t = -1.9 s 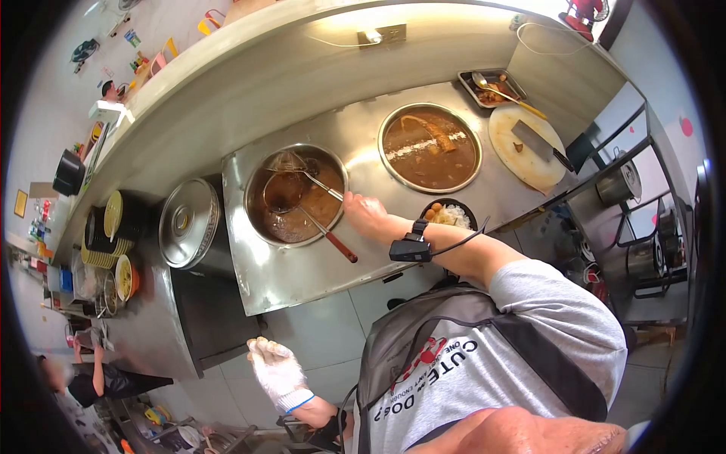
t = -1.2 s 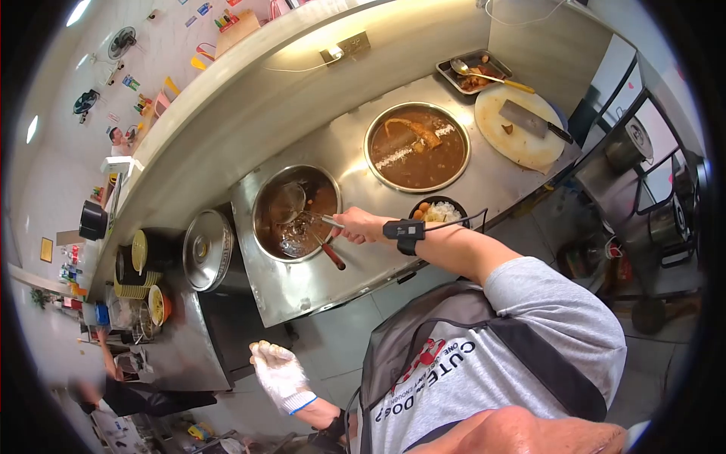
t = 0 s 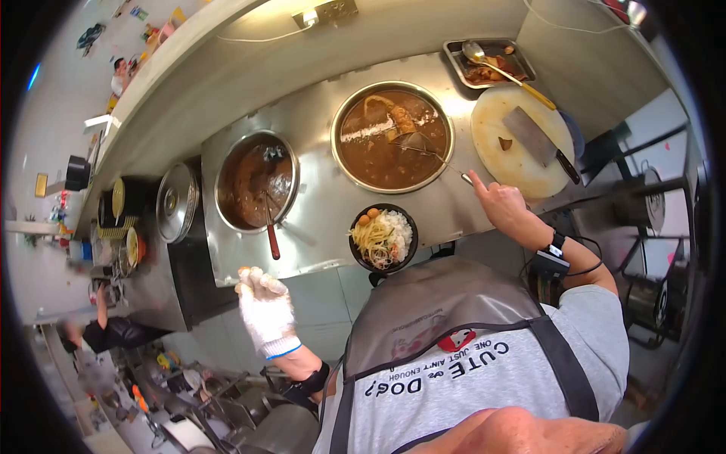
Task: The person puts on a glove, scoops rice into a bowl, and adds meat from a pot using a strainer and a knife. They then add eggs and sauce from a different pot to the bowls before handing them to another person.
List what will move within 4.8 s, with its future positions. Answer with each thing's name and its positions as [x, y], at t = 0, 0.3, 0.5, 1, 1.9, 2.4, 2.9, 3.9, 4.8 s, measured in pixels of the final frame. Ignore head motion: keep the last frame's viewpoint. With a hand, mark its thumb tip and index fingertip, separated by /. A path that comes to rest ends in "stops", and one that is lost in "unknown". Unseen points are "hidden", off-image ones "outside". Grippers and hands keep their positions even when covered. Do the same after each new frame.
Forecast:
metal wire strainer with long handle: [431, 153] [440, 146] [437, 139] [417, 158] [385, 163] [407, 146] [398, 105] [382, 152] [387, 165]
left hand: [240, 278]/[244, 271] [335, 291]/[333, 296] [344, 272]/[338, 278] [359, 262]/[350, 264] [341, 300]/[339, 307] [334, 301]/[332, 306] [324, 289]/[327, 287] [326, 303]/[330, 301] [321, 305]/[325, 302]
right hand: [485, 198]/[473, 174] [492, 176]/[478, 155] [478, 159]/[473, 149] [448, 161]/[446, 164] [443, 162]/[434, 167] [467, 160]/[454, 145] [454, 127]/[435, 108] [403, 150]/[402, 150] [421, 160]/[416, 164]

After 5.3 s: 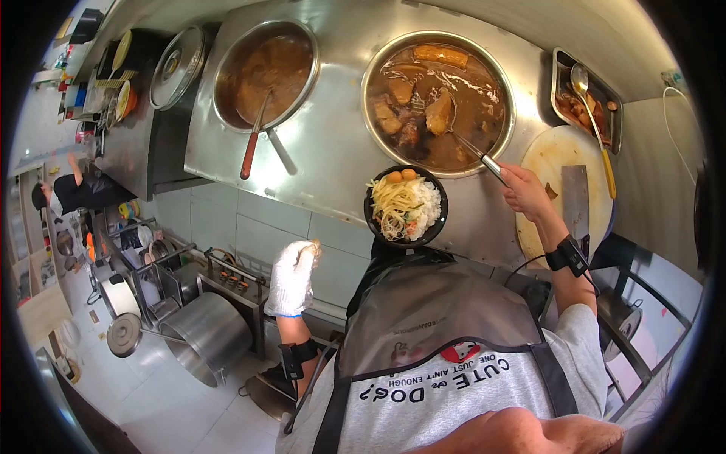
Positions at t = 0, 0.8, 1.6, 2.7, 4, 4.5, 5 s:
metal wire strainer with long handle: [456, 135] [461, 145] hidden [505, 112] [476, 159] stops

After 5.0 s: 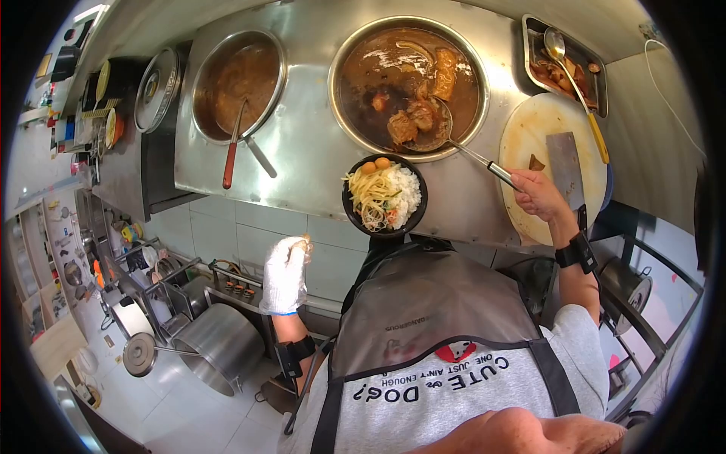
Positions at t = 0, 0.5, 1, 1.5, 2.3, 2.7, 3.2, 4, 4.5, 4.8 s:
metal wire strainer with long handle: [451, 141] [463, 137] [472, 133] [482, 129] [456, 73] [447, 76] [442, 113] [428, 114] [439, 127] [451, 119]
right hand: [513, 176]/[500, 173] [512, 186]/[507, 170] [518, 192]/[513, 176] [527, 191]/[520, 178] [495, 137]/[491, 109] [476, 115]/[470, 94] [469, 140]/[464, 141] [474, 164]/[464, 156] [483, 188]/[477, 172] [487, 194]/[491, 173]

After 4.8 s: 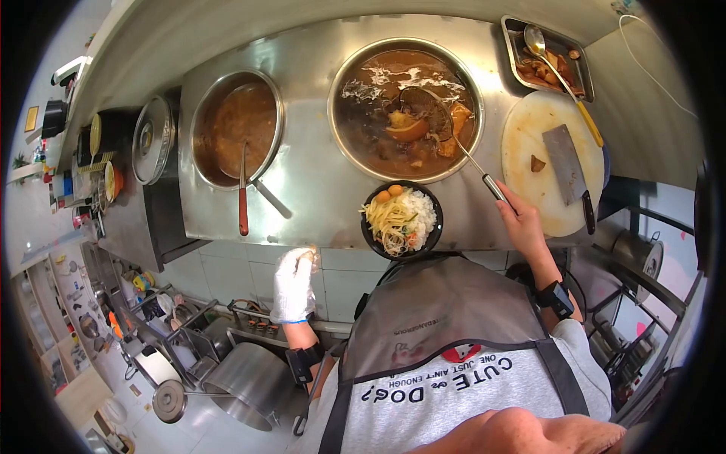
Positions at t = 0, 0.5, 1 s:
metal wire strainer with long handle: [454, 137] [469, 95] [467, 117]
right hand: [498, 203]/[499, 183] [512, 154]/[512, 132] [505, 140]/[501, 125]

